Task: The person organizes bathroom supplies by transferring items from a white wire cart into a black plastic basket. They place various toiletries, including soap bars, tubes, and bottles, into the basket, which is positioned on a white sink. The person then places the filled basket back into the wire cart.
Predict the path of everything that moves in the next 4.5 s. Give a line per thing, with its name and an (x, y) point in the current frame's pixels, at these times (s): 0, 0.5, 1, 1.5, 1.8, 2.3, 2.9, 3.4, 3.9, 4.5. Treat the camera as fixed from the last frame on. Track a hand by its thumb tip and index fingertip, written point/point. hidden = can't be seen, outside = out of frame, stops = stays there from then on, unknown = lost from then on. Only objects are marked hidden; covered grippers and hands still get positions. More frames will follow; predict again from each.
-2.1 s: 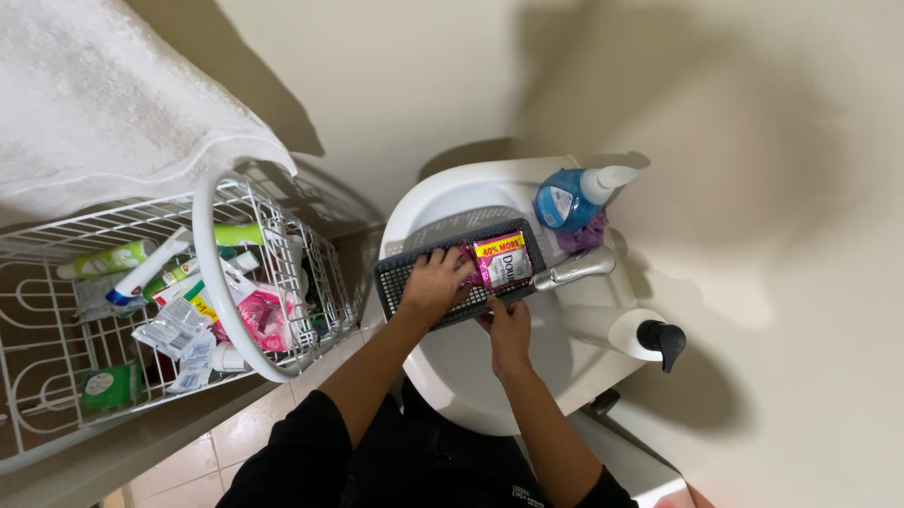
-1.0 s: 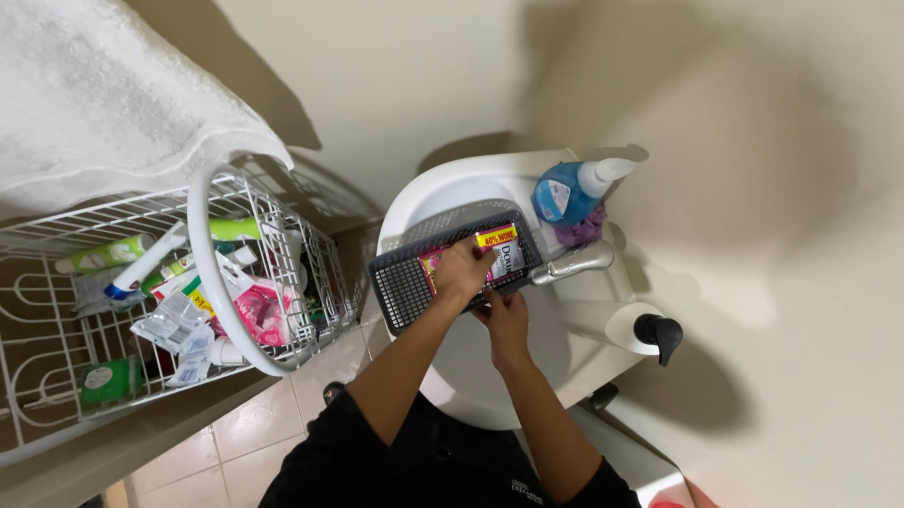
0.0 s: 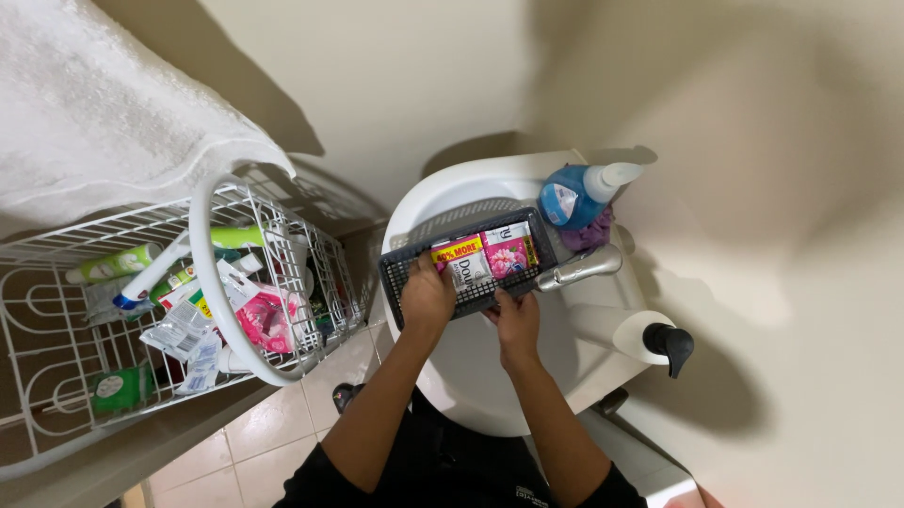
dark gray plastic basket: (468, 267) (466, 266) (468, 265) (472, 268) (479, 264) (455, 260) (455, 260) (455, 260) (455, 260) (447, 255)
pink Downy sachet strip: (483, 258) (490, 256) (486, 257) (467, 249) stops
small white-capped bottle: (233, 360) (233, 360) (233, 360) (233, 360) (233, 360) (233, 360) (187, 365) (128, 371) (57, 434) (315, 307)
left hand: (448, 268)/(425, 249) (460, 291)/(470, 254) (462, 296)/(465, 267) (404, 301)/(370, 260) (413, 292)/(371, 264) (281, 443)/(296, 416) (226, 358)/(187, 335) (180, 373)/(127, 341) (152, 438)/(81, 379) (357, 326)/(319, 294)
right hand: (499, 290)/(499, 282) (499, 289)/(500, 285) (497, 286)/(499, 284) (508, 275)/(504, 276) (519, 278)/(510, 290) (392, 341)/(384, 361) outside/(146, 492) (200, 419)/(212, 405) (150, 412)/(160, 369) (365, 295)/(383, 259)

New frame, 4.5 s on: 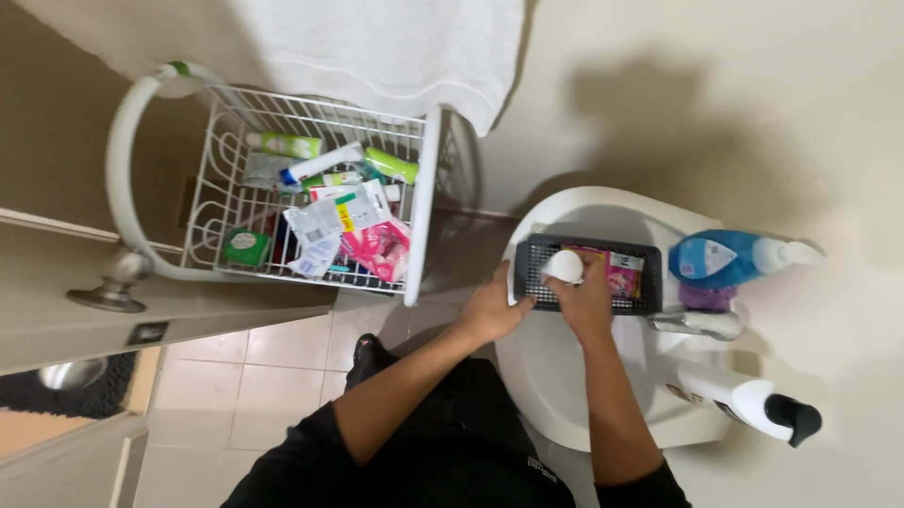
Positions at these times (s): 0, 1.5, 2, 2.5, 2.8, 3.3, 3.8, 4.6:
dark gray plastic basket: (588, 275) (571, 255) (559, 247) (532, 226) (523, 238) (516, 223) (493, 199) (459, 206)
small white-capped bottle: (564, 267) (345, 194) stops
green dental floss container: (246, 247) (246, 247) (246, 247) (246, 247) (247, 231) (251, 190) (380, 247) (351, 257)
left hand: (531, 301)/(502, 259) (475, 312)/(449, 274) (405, 297)/(398, 256) (319, 218)/(294, 198) (275, 265)/(241, 222) (272, 211)/(221, 168) (373, 292)/(366, 219) (339, 301)/(343, 269)
right hand: (546, 277)/(572, 253) (578, 298)/(553, 291) (556, 300)/(529, 276) (505, 275)/(489, 250) (501, 279)/(481, 258) (498, 266)/(477, 248) (486, 253)/(462, 244) (443, 262)/(418, 249)

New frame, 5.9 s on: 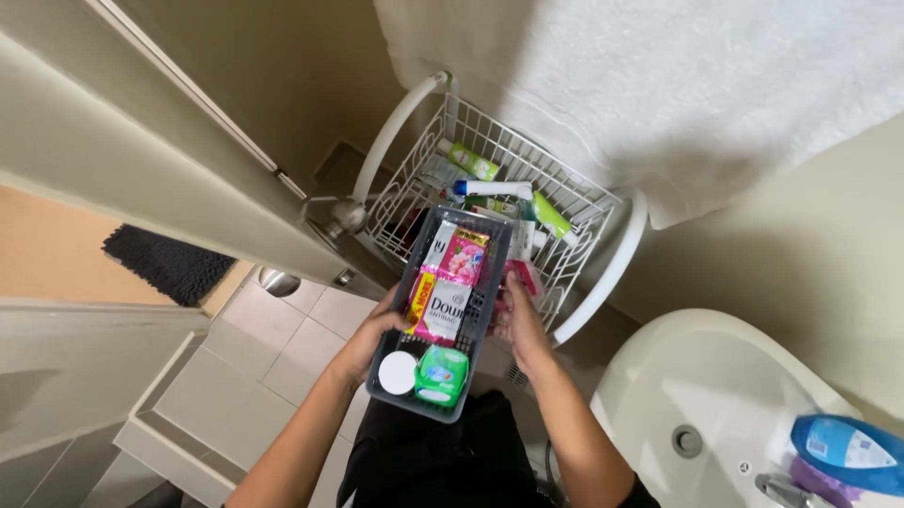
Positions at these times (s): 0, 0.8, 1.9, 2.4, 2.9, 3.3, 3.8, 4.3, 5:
dark gray plastic basket: (442, 310) (389, 327) (455, 279) (522, 279) (525, 288) (476, 294) (428, 306) (415, 311) (439, 296)
Ariel detergent sachet: (436, 172) (436, 172) (485, 238) (562, 246) (553, 217) (443, 237) stops
Ariel detergent sachet: hidden hidden (431, 157) (431, 157) (431, 157) (431, 157) (431, 157) (437, 141) (479, 200)
left hand: (404, 326)/(420, 280) (352, 345)/(369, 296) (415, 308)/(416, 248) (482, 310)/(481, 243) (489, 322)/(477, 250) (440, 323)/(441, 270) (393, 334)/(394, 284) (382, 338)/(381, 291) (407, 330)/(401, 275)
right hand: (508, 280)/(490, 283) (434, 200)/(441, 192) (494, 254)/(496, 223) (555, 270)/(567, 230) (542, 256)/(557, 217) (519, 244)/(537, 211) (460, 175)/(460, 163) (446, 173)/(453, 151) (496, 208)/(508, 188)

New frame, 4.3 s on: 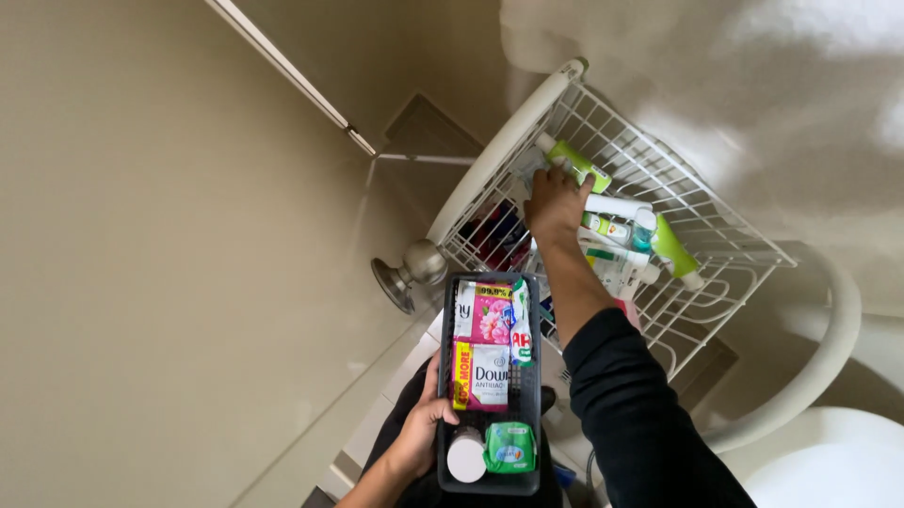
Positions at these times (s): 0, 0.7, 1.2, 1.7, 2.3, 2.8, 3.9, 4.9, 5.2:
dark gray plastic basket: (490, 382) (525, 378) (568, 397) (562, 401) (557, 391) (577, 410) (577, 419) (561, 411) (521, 391)
green dental floss container: (510, 447) (510, 447) (510, 447) (510, 447) outside outside stops
Ariel detergent sachet: (530, 169) (614, 303) (639, 491) (618, 479) outside outside outside outside outside
left hand: (451, 416)/(450, 348) (486, 421)/(479, 340) (532, 450)/(511, 354) (534, 455)/(508, 361) (526, 448)/(501, 353) (542, 464)/(519, 364) (544, 471)/(524, 372) (525, 443)/(514, 366) (493, 433)/(483, 359)
right hand: (531, 204)/(543, 179) (618, 293)/(637, 268) (622, 451)/(619, 398) (600, 433)/(608, 370) (597, 472)/(612, 442) (618, 406)/(633, 392) (620, 430)/(617, 400) (613, 394)/(637, 362) (566, 471)/(571, 443)

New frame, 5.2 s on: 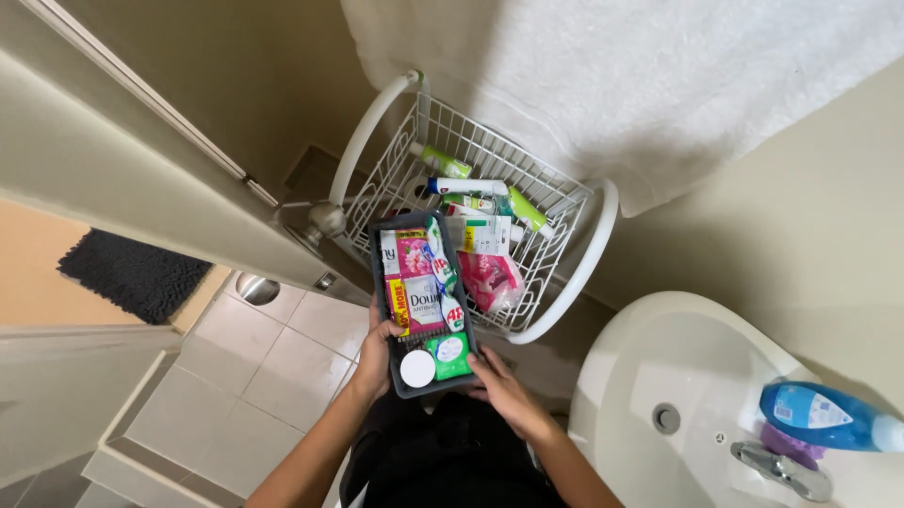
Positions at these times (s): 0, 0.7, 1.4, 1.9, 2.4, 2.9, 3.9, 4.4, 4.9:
dark gray plastic basket: (424, 303) (418, 316) (424, 340) (466, 286) (455, 288) (414, 296) (399, 331) (434, 307) (411, 336)
Schick razor pack: (480, 234) (480, 234) (454, 220) (462, 253) (449, 263) (403, 275) (386, 310) (420, 287) (396, 317)
crumpled white wrapper: hidden hidden hidden (413, 251) hidden hidden (425, 233) (476, 253) (518, 262)
left hand: (400, 331)/(386, 283) (388, 338)/(388, 289) (390, 360)/(389, 312) (429, 311)/(433, 253) (413, 310)/(420, 261) (384, 277)/(410, 282) (369, 315)/(381, 309) (402, 291)/(411, 284) (382, 322)/(392, 313)
right hand: (474, 359)/(482, 348) (478, 248)/(488, 239) (481, 221)/(487, 212) (459, 328)/(447, 292) (497, 318)/(502, 300) (473, 302)/(469, 286) (443, 233)/(448, 234) (508, 252)/(512, 235) (517, 265)/(530, 262)

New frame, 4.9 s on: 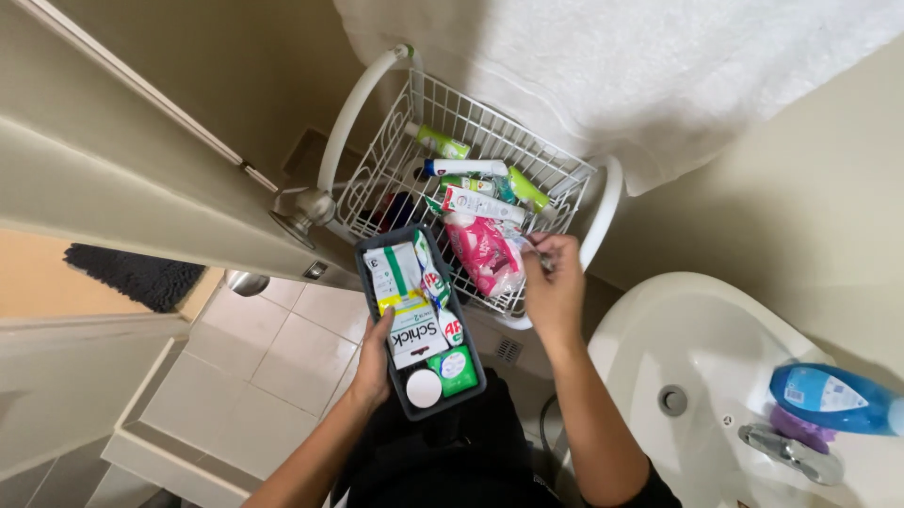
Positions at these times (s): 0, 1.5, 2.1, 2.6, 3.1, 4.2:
dark gray plastic basket: (420, 322) (315, 433) (359, 406) (362, 393) (411, 346) (440, 362)
Schick razor pack: (404, 303) (288, 427) (345, 382) (350, 368) (396, 325) (412, 320)
crumpled white wrapper: (527, 248) (212, 377) stops
small green and white wrapper scrap: (434, 206) (434, 206) (434, 206) (423, 224) hidden (234, 399)
left hand: (389, 308)/(400, 298) (276, 445)/(291, 422) (327, 392)/(339, 375) (332, 377)/(347, 360) (380, 334)/(393, 321) (398, 357)/(410, 343)
right hand: (528, 250)/(541, 247) (389, 333)/(387, 320) (438, 246)/(433, 229) (423, 242)/(426, 220) (474, 277)/(475, 268) (354, 386)/(324, 359)

